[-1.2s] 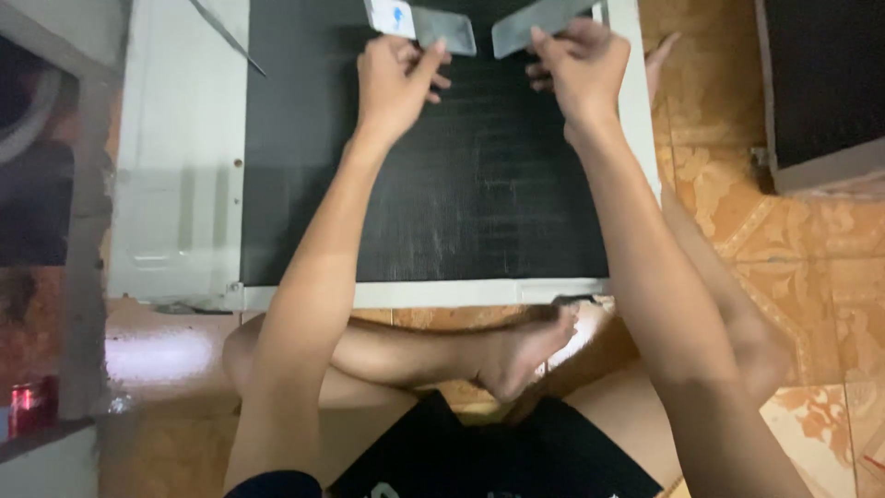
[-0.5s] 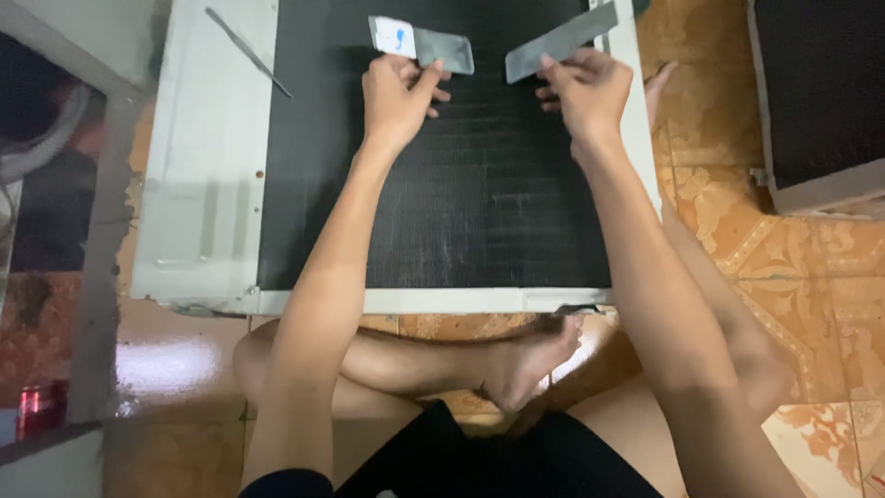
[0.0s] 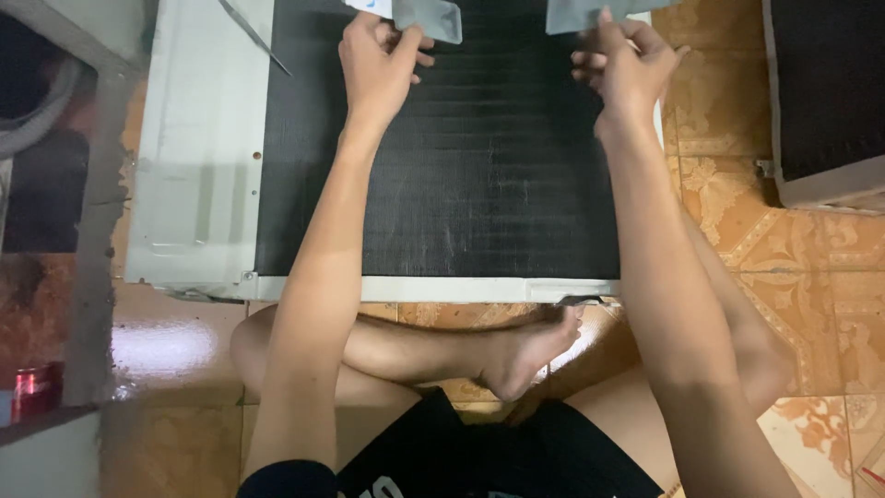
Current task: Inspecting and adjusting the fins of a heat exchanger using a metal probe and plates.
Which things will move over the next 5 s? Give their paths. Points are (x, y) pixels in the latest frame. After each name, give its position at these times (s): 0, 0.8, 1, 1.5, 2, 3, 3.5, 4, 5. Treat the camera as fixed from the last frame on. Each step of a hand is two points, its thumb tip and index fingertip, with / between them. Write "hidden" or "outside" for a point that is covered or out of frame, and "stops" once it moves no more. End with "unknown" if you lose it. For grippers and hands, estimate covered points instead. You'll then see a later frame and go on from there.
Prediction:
gray metal plate with white and blue label: (407, 12) (421, 9) (432, 15) (436, 9) (442, 22) (408, 12) (405, 4) (431, 57) (460, 84)
plain gray metal plate: (606, 8) (555, 28) (548, 39) (552, 35) (545, 44) (577, 13) (604, 11) (575, 55) (555, 82)
left hand: (414, 24)/(414, 17) (428, 20)/(435, 30) (426, 13)/(445, 30) (430, 16)/(450, 30) (440, 26)/(456, 40) (400, 10)/(390, 3) (386, 19)/outside (466, 63)/(451, 32) (484, 82)/(480, 72)
right hand: (608, 14)/(598, 32) (543, 44)/(545, 43) (531, 54)/(540, 49) (536, 51)/(541, 47) (525, 56)/(534, 53) (610, 26)/(589, 34) (629, 24)/(610, 17) (549, 49)/(557, 48) (529, 92)/(530, 78)

